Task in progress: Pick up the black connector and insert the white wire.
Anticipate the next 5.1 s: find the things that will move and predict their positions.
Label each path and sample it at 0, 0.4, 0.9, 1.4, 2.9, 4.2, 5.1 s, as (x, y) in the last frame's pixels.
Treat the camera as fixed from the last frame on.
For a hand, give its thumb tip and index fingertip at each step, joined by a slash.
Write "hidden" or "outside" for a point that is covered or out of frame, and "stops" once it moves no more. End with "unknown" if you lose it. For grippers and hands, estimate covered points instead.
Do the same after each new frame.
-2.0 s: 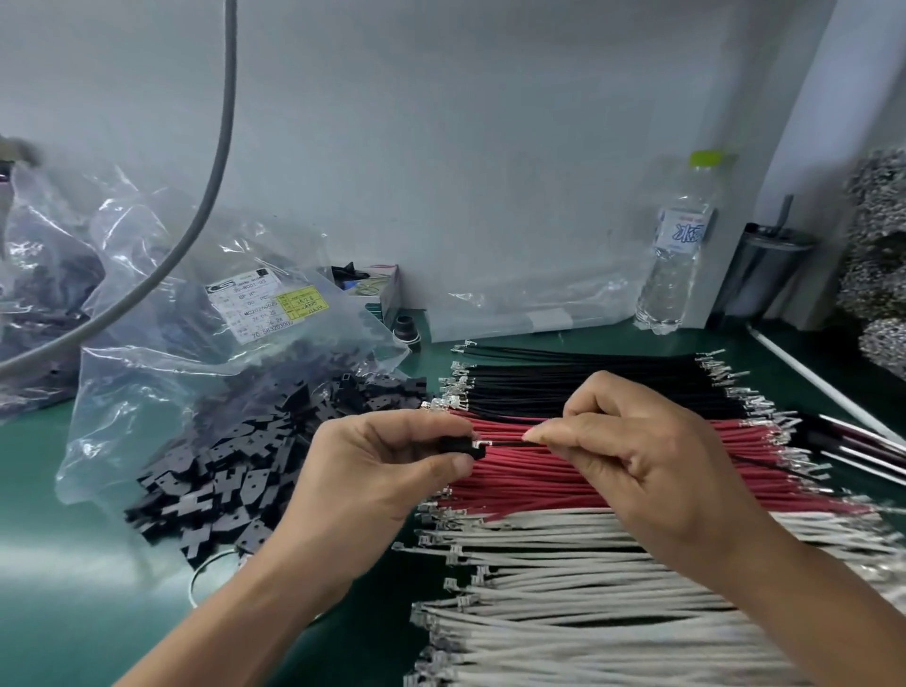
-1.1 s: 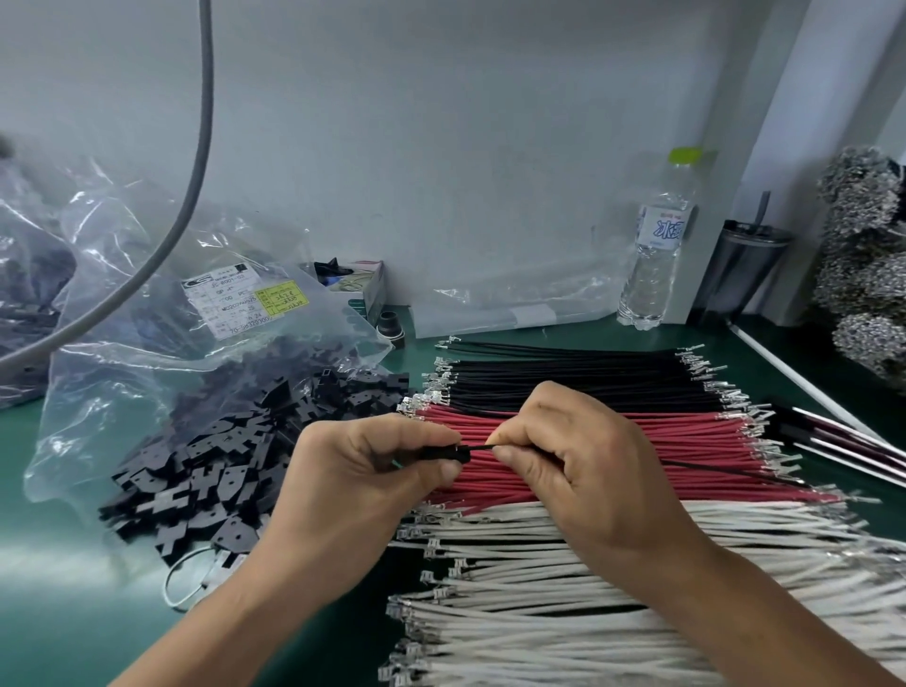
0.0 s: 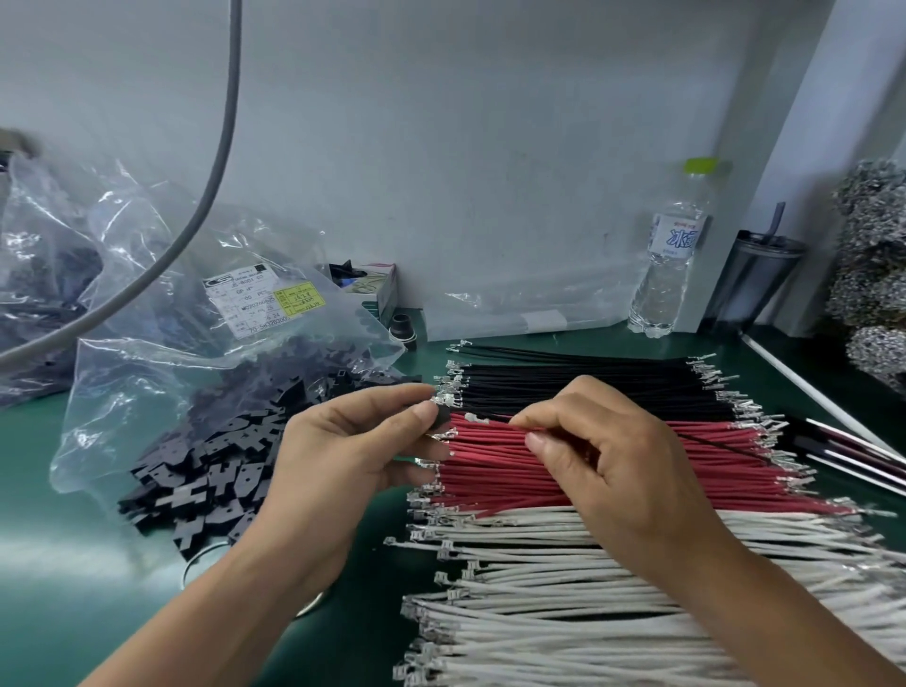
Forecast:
black connector: (429, 407) (449, 423) (447, 424) (447, 428) (449, 440) (470, 449) (473, 461)
black wire: (687, 436) (706, 426) hidden hidden (586, 457) hidden hidden
red wire: (501, 422) (509, 422) (506, 422) (503, 421) (586, 449) hidden hidden
white wire: hidden hidden hidden hidden (516, 523) (520, 455) (518, 465)
left hand: (431, 417)/(435, 392) (437, 413)/(456, 414) (440, 414)/(460, 422) (441, 412)/(464, 426) (474, 451)/(476, 435) (489, 475)/(489, 445) (494, 491)/(499, 464)
right hand: (534, 429)/(514, 426) (540, 424)/(525, 414) (538, 423)/(524, 412) (535, 425)/(523, 413) (518, 526)/(518, 520) (547, 454)/(539, 450) (534, 458)/(528, 466)

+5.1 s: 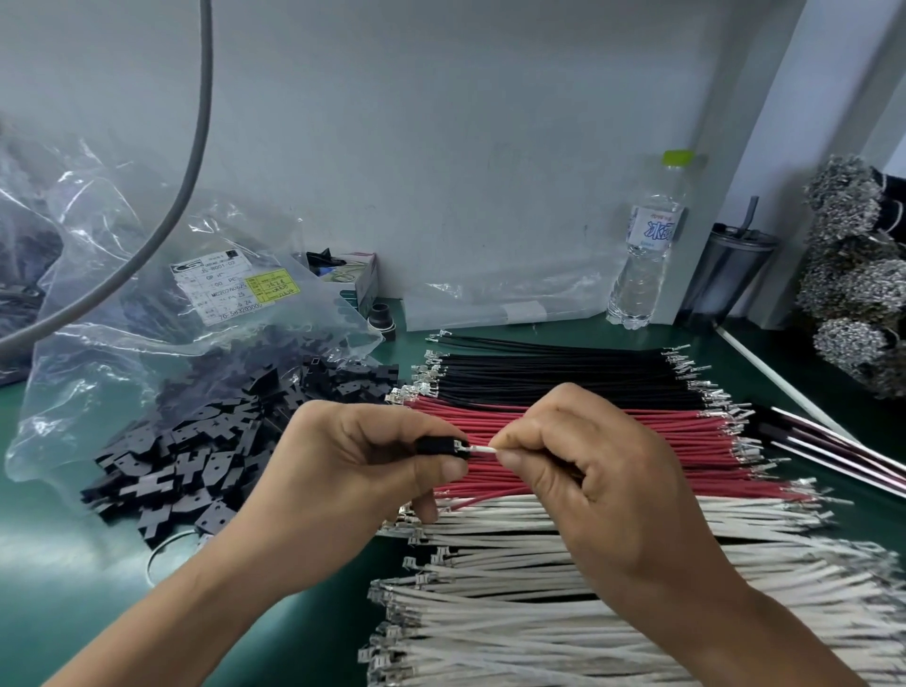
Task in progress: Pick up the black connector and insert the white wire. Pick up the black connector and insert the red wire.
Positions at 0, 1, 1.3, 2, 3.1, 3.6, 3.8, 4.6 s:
black connector: (440, 446) (457, 460) (398, 389) (766, 412) hidden hidden hidden hidden
red wire: hidden hidden (487, 402) (858, 446) hidden hidden hidden hidden
white wire: (486, 450) (485, 461) (523, 411) (868, 438) hidden hidden hidden hidden
left hand: (460, 475)/(466, 449) (481, 479)/(486, 460) (414, 413)/(424, 381) (339, 469)/(296, 451) (338, 418)/(353, 414) (350, 429)/(357, 407) (331, 419)/(349, 396) (318, 417)/(349, 373)
right hand: (501, 443)/(496, 451) (504, 449)/(507, 459) (521, 421)/(511, 406) (895, 491)/(869, 469) (474, 400)/(477, 396) (478, 390)/(482, 397) (460, 392)/(465, 391) (523, 307)/(523, 322)

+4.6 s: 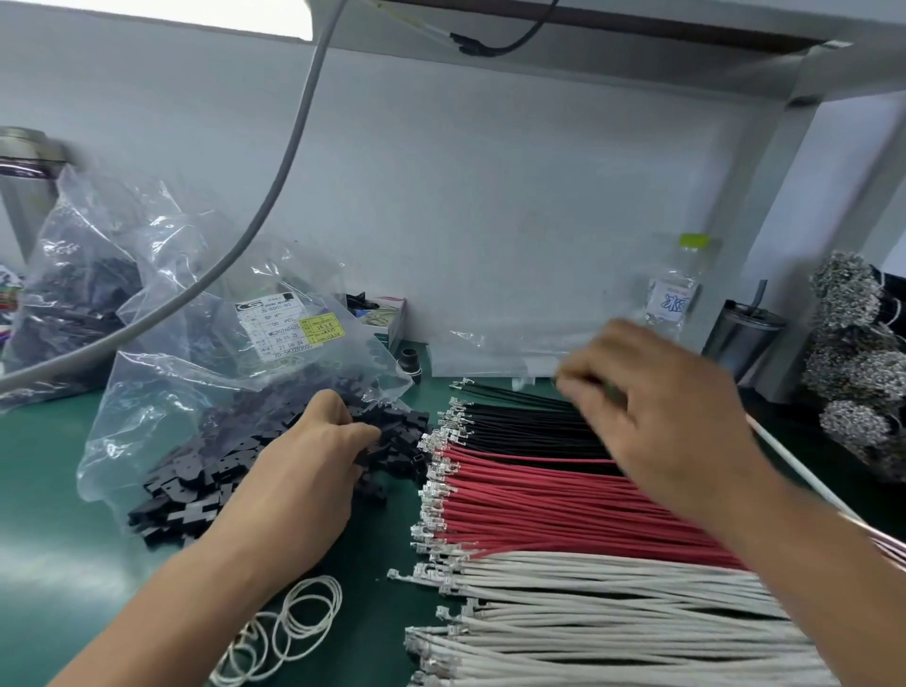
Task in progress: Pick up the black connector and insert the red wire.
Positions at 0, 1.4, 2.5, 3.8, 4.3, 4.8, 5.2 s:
black connector: (362, 453) (490, 498) (447, 444) (473, 472) (469, 491) stops
black wire: (545, 380) (727, 528) (643, 476) (708, 498) (715, 523) (723, 549) (730, 570)
red wire: hidden hidden (482, 496) (521, 473) (513, 497) (513, 488) (499, 494)
left hand: (355, 457)/(386, 417) (509, 527)/(514, 488) (463, 462)/(462, 432) (470, 463)/(487, 468) (475, 483)/(478, 490) (479, 485)/(479, 488) (474, 474)/(487, 489)
right hand: (565, 375)/(563, 388) (545, 486)/(533, 493) (495, 527)/(493, 510) (543, 483)/(529, 474) (534, 496)/(530, 502) (541, 477)/(537, 475) (523, 492)/(517, 492)

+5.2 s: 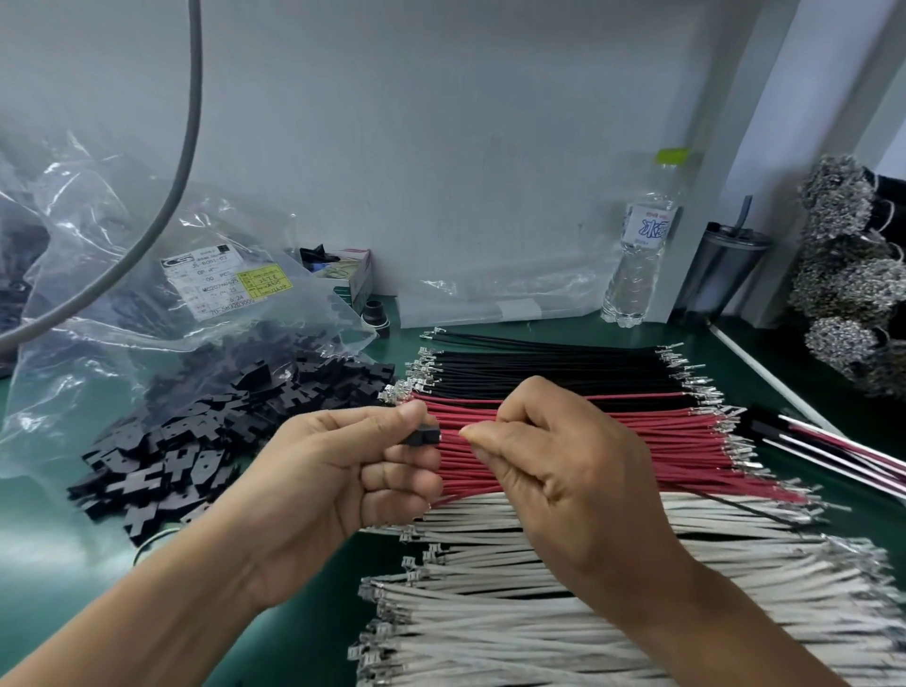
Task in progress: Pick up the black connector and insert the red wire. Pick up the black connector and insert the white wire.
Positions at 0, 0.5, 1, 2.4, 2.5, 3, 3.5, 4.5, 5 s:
black connector: (420, 435) (425, 445) (426, 437) (434, 447) (431, 443) (434, 448) (426, 416) hidden hidden
black wire: (694, 493) (585, 470) (493, 451) hidden hidden hidden (470, 429) hidden hidden
red wire: (453, 436) (469, 445) (507, 444) hidden hidden hidden (469, 422) hidden hidden
white wire: hidden hidden hidden (470, 448) (467, 445) (465, 450) (467, 416) hidden hidden
left hand: (420, 417)/(442, 433) (442, 464)/(440, 454) (438, 458)/(442, 444) (448, 471)/(455, 456) (444, 464)/(451, 451) (455, 464)/(458, 455) (435, 437)/(444, 417) (303, 427)/(307, 398) (341, 389)/(348, 360)
right hand: (477, 432)/(473, 433) (488, 439)/(486, 449) (448, 562)/(456, 537) (483, 438)/(475, 448) (485, 435)/(479, 442) (491, 440)/(485, 448) (492, 416)/(491, 407) (724, 387)/(712, 379) (470, 378)/(468, 379)

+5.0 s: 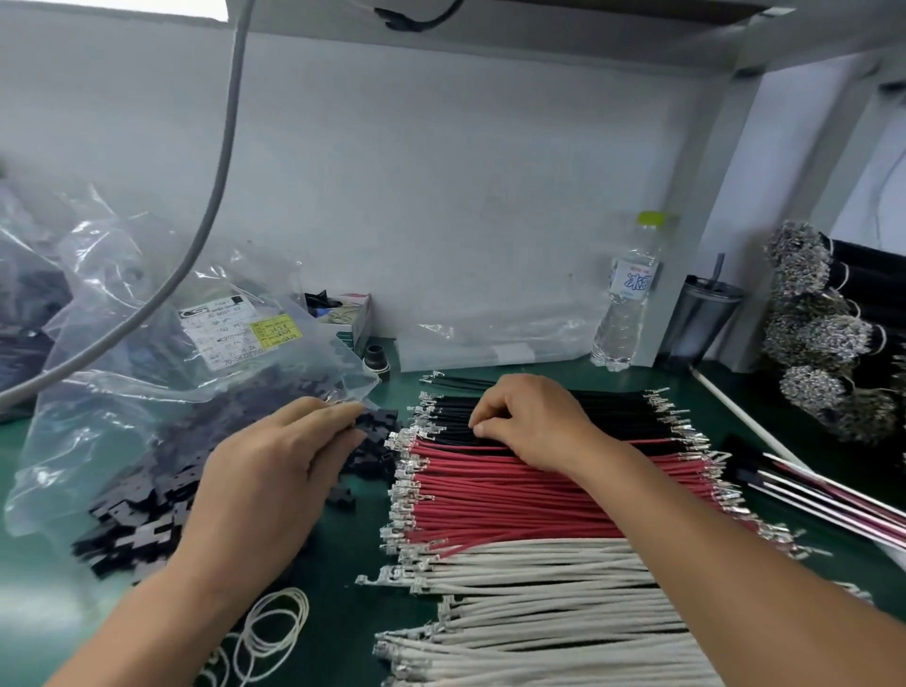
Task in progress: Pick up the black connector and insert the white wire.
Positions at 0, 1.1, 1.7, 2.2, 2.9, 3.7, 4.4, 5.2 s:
black connector: hidden (404, 448) (422, 467) (426, 482) (430, 481) (425, 456) (405, 444) (432, 478)
black wire: hidden (473, 438) (477, 460) (475, 472) (467, 478) (468, 454) (602, 459) hidden
red wire: hidden hidden hidden hidden hidden hidden (460, 470) (660, 496)
left hand: (352, 439)/(359, 410) (420, 471)/(414, 428) (437, 490)/(431, 450) (438, 502)/(442, 465) (443, 501)/(444, 462) (437, 472)/(433, 435) (410, 449)/(407, 419) (423, 456)/(434, 467)
right hand: (471, 424)/(469, 425) (513, 450)/(493, 427) (512, 461)/(495, 448) (503, 471)/(489, 463) (483, 483)/(478, 475) (491, 446)/(494, 443) (486, 478)/(471, 476) (480, 469)/(477, 479)

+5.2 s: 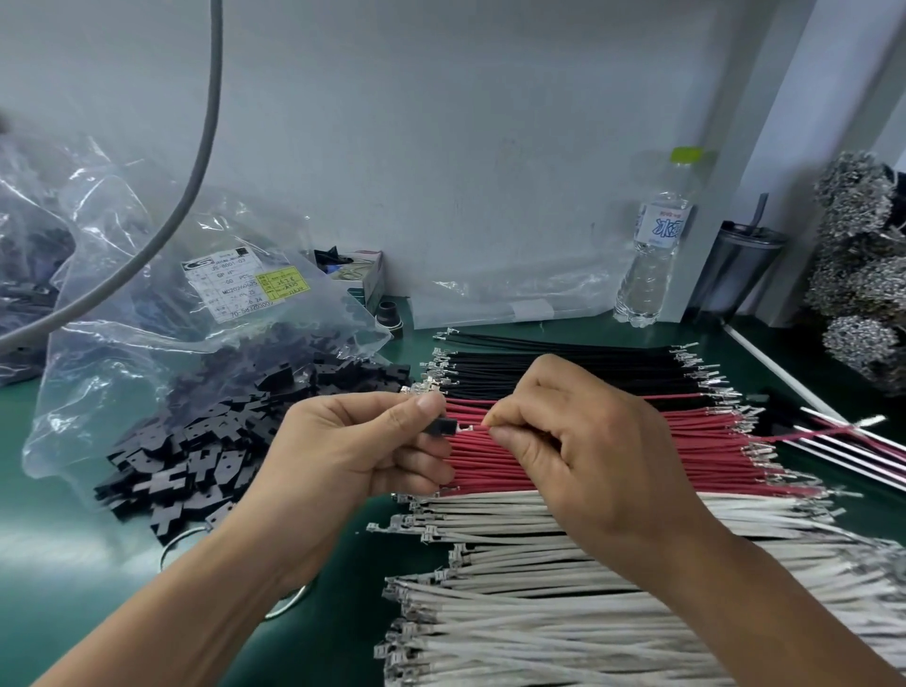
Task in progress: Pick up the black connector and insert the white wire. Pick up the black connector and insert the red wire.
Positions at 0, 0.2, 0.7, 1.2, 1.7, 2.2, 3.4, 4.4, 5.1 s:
black connector: (440, 426) (447, 427) (436, 429) (434, 423) (437, 420) (431, 416) (459, 444) (461, 320) (777, 405)
black wire: hidden hidden hidden hidden (580, 438) (569, 441) (617, 474) (580, 358) hidden
red wire: (687, 443) (472, 430) (684, 483) (681, 474) (634, 466) (640, 461) (510, 455) (565, 347) (870, 441)
white wire: hidden hidden hidden hidden hidden (535, 618) (515, 449) (580, 346) (880, 440)
left hand: (430, 403)/(443, 416) (439, 407)/(455, 420) (451, 448)/(453, 430) (448, 435)/(451, 428) (444, 428)/(448, 426) (445, 424)/(447, 418) (476, 471)/(482, 450) (326, 359)/(330, 354) (312, 431)/(311, 416)
right hand: (491, 417)/(488, 428) (483, 425)/(478, 435) (484, 434)/(490, 446) (447, 578)/(466, 515) (583, 625)/outside (589, 660)/(590, 646) (528, 467)/(519, 462) (605, 363)/(593, 380) outside/(893, 457)

